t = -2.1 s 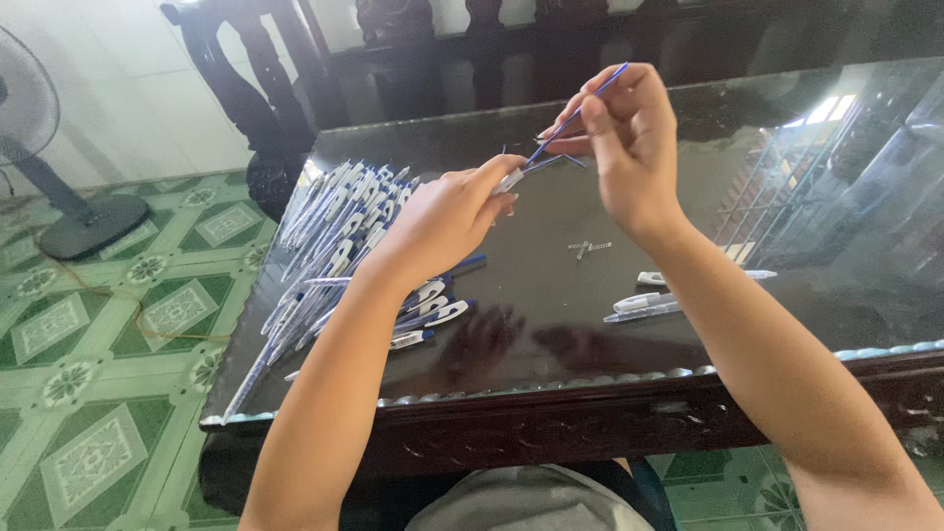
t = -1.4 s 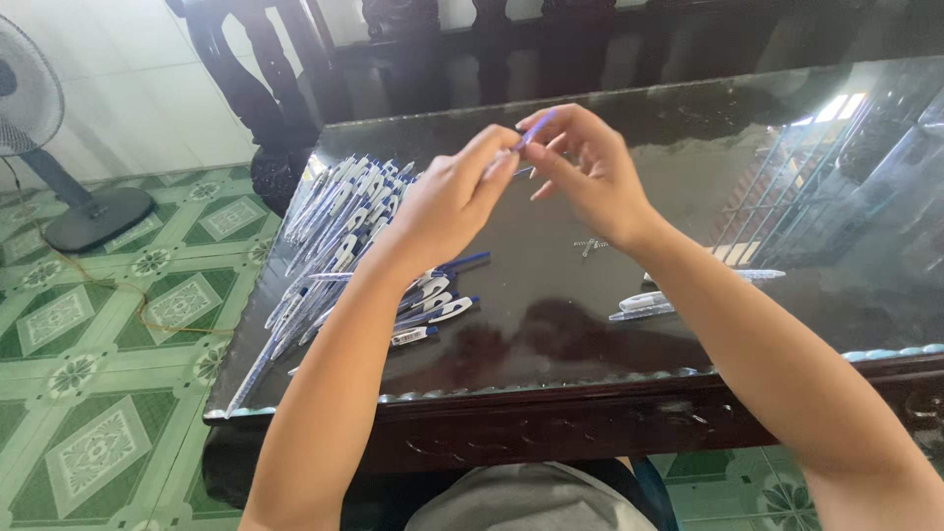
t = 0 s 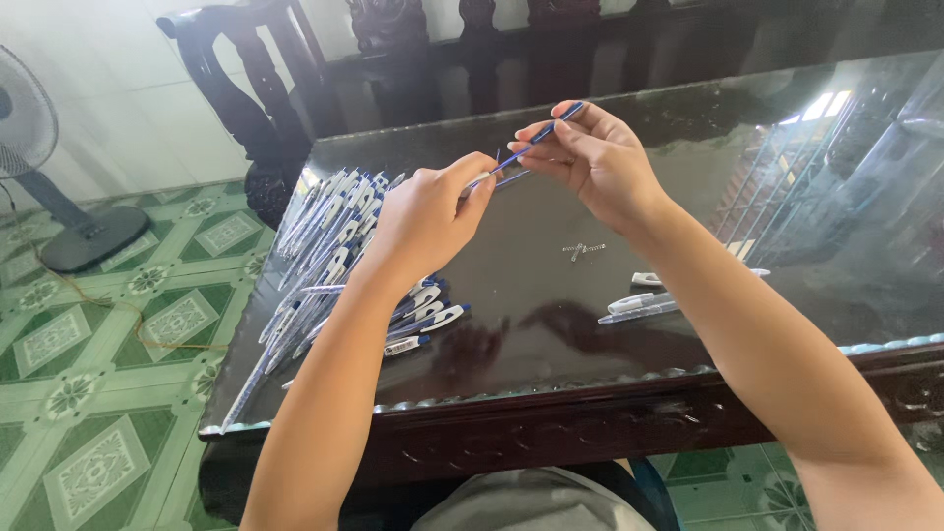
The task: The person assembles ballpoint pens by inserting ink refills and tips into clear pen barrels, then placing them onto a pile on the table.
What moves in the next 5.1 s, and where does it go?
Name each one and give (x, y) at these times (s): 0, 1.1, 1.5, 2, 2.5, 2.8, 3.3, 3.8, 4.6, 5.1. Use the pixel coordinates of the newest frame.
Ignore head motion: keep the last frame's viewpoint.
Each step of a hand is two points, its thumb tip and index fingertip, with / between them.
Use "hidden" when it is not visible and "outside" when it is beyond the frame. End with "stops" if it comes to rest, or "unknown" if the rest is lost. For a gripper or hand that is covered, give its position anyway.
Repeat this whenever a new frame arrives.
clear pen barrel with white clip: (474, 183) (470, 182) (485, 192) (470, 242) (390, 277) (383, 281) hidden hidden hidden hidden
clear pen barrel with white clip: (652, 279) (652, 279) (652, 279) (652, 279) (673, 273) (635, 259) (503, 210) (495, 245) (488, 225) (398, 179)
blue pen plunger: (558, 121) (506, 168) hidden hidden hidden hidden hidden hidden hidden hidden
small metal spring: (594, 248) (594, 248) (594, 248) (594, 248) (594, 248) (594, 248) (594, 248) (586, 237) (530, 203) (512, 147)
left hand: (480, 186)/(495, 178) (489, 183)/(485, 128) (501, 207)/(508, 140) (468, 243)/(459, 258) (381, 295)/(387, 272) (422, 264)/(405, 229) (537, 217)/(538, 235) (515, 256)/(522, 252) (511, 235)/(518, 236) (500, 183)/(495, 201)
right hand: (559, 121)/(555, 115) (521, 149)/(512, 157) (505, 174)/(519, 194) (527, 212)/(546, 221) (662, 284)/(629, 268) (611, 233)/(596, 231) (564, 212)/(550, 185) (585, 243)/(583, 239) (536, 204)/(532, 202) (524, 152)/(520, 143)

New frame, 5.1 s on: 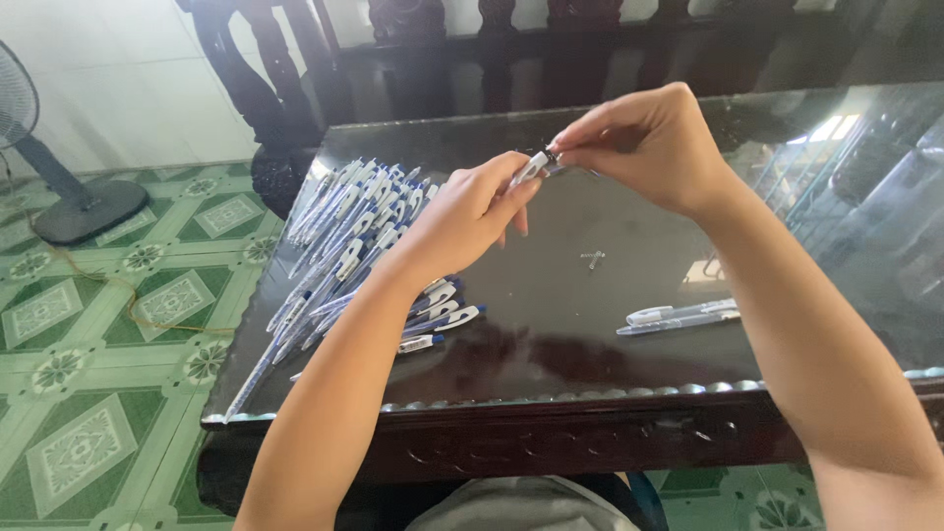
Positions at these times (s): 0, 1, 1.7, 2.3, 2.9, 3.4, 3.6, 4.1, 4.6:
clear pen barrel with white clip: (521, 177) (453, 123) (473, 154) (524, 173) (508, 182) (529, 171) (503, 155) (407, 115) (428, 129)
blue ink refill: hidden hidden hidden hidden (549, 172) (549, 171) (524, 162) (445, 90) (470, 113)
blue ink refill: (571, 156) (571, 156) (600, 216) (562, 212) (599, 205) stops
left hand: (535, 185)/(528, 202) (512, 165)/(520, 155) (518, 185)/(527, 172) (519, 202)/(521, 192) (497, 203)/(505, 195) (519, 188)/(537, 179) (513, 166)/(527, 169) (426, 121)/(429, 119) (450, 138)/(448, 136)
right hand: (560, 155)/(557, 145) (490, 184)/(488, 189) (561, 199)/(551, 195) (574, 221)/(561, 214) (561, 175)/(560, 181) (541, 180)/(546, 173) (518, 172)/(523, 163) (470, 195)/(461, 158) (493, 248)/(492, 238)

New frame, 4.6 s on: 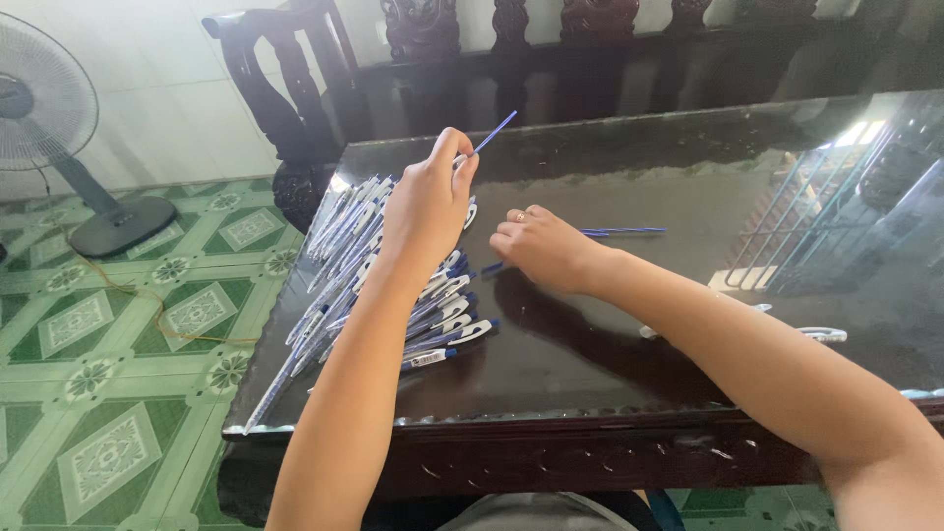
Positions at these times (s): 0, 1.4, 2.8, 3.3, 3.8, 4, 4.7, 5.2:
clear pen barrel with white clip: (457, 162) (483, 168) (511, 192) (512, 202) (405, 222) (407, 226) hidden hidden
clear pen barrel with white clip: (705, 320) (705, 320) (705, 320) (705, 320) (705, 320) (705, 320) (636, 292) (517, 152)
clear pen barrel with white clip: (808, 335) (808, 335) (808, 335) (808, 335) (808, 335) (808, 335) (681, 305) (690, 328)
blue ink refill: (491, 134) (535, 141) hidden hidden hidden hidden hidden hidden
blue pen plunger: (494, 267) (599, 102) hidden hidden hidden hidden hidden hidden
left hand: (472, 159)/(470, 157) (498, 165)/(491, 170) (515, 208)/(529, 124) (513, 218)/(541, 161) (404, 232)/(408, 212) (412, 242)/(411, 217) (603, 307)/(584, 263) (518, 154)/(499, 149)
right hand: (512, 263)/(512, 253) (594, 98)/(591, 103) (537, 180)/(542, 185) (543, 188)/(556, 220) (706, 335)/(678, 289) (767, 360)/(727, 315) (669, 296)/(666, 299) (611, 267)/(594, 242)

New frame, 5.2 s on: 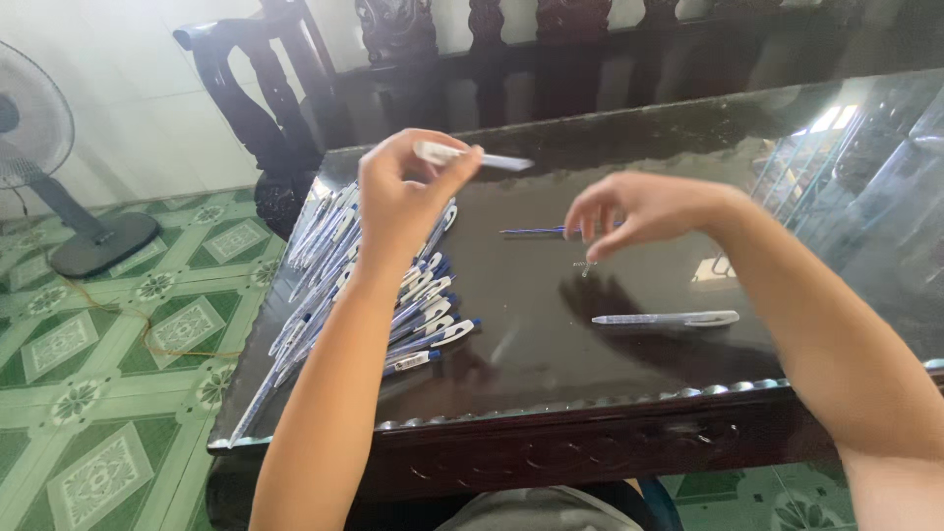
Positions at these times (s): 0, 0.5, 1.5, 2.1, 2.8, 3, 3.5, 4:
clear pen barrel with white clip: (472, 156) (519, 212) (521, 230) stops
blue ink refill: (580, 229) (580, 229) (580, 229) (580, 229) (601, 224) (598, 218) (586, 193) (583, 198)
small metal spring: (586, 270) (587, 260) (561, 197) (559, 189) hidden hidden hidden hidden
left hand: (486, 156)/(467, 152) (527, 223)/(517, 226) (529, 245)/(523, 231) (534, 233)/(526, 218) (528, 239)/(521, 227) (525, 244)/(518, 232) (517, 238)/(508, 226) (516, 239)/(511, 224)
right hand: (586, 263)/(570, 238) (595, 256)/(590, 251) (582, 195)/(579, 189) (577, 191)/(574, 187) (601, 221)/(602, 216) (608, 190)/(607, 191) (597, 187)/(580, 189) (596, 187)/(581, 192)

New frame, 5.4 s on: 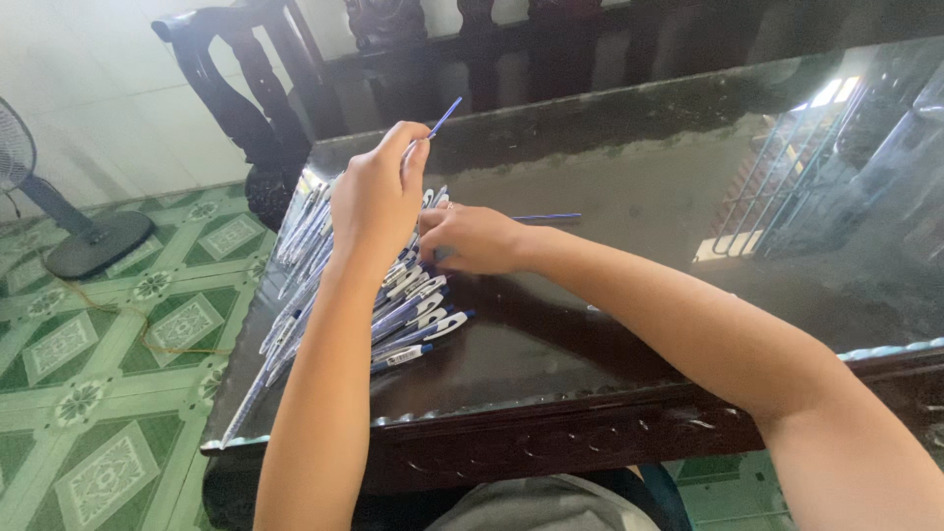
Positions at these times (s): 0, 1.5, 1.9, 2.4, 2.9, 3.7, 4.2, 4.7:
clear pen barrel with white clip: (410, 150) (426, 172) (427, 169) (440, 175) (459, 177) (381, 204) (394, 177) (376, 205)
clear pen barrel with white clip: (662, 306) (662, 306) (662, 306) (662, 306) (662, 306) (642, 300) (539, 210) (505, 247)
blue ink refill: (443, 119) (472, 132) hidden hidden hidden hidden hidden hidden
blue pen plunger: (440, 255) (514, 85) (488, 112) hidden hidden hidden hidden hidden
left hand: (418, 142)/(426, 136) (450, 158)/(460, 162) (452, 152)/(461, 159) (465, 181)/(450, 98) (462, 190)/(477, 112) (389, 220)/(379, 198) (412, 178)/(413, 166) (380, 226)/(382, 206)
right hand: (440, 266)/(427, 263) (513, 85)/(514, 85) (511, 75)/(489, 84) (470, 156)/(475, 161) (472, 153)/(495, 189) (597, 292)/(580, 287) (503, 172)/(490, 160) (467, 213)/(460, 205)

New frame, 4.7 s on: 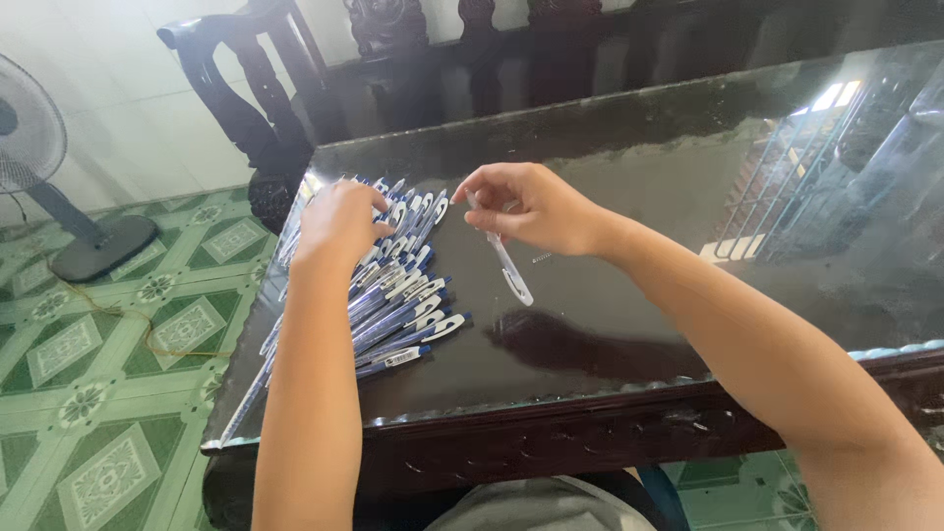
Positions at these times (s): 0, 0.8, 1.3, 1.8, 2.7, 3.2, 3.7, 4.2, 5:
clear pen barrel with white clip: (378, 209) (382, 169) (438, 222) (449, 190) (457, 182) (453, 179) (460, 181) (457, 178) (382, 188)
clear pen barrel with white clip: (500, 251) (528, 226) (492, 197) (517, 160) (550, 198) (517, 162) (533, 146) (530, 149) (522, 148)
blue pen plunger: hidden (407, 157) (469, 203) (483, 191) (506, 170) hidden hidden hidden (405, 170)
left hand: (381, 230)/(384, 210) (407, 166)/(413, 151) (457, 189)/(460, 128) (457, 207)/(468, 208) (462, 196)/(469, 179) (461, 192)/(469, 177) (467, 191)/(476, 178) (465, 192)/(473, 184) (405, 172)/(350, 210)
right hand: (465, 218)/(459, 210) (490, 177)/(472, 175) (464, 207)/(467, 204) (495, 166)/(509, 178) (496, 134)/(534, 195) (510, 154)/(513, 167) (505, 145)/(517, 192) (509, 147)/(520, 187) (521, 116)/(530, 146)

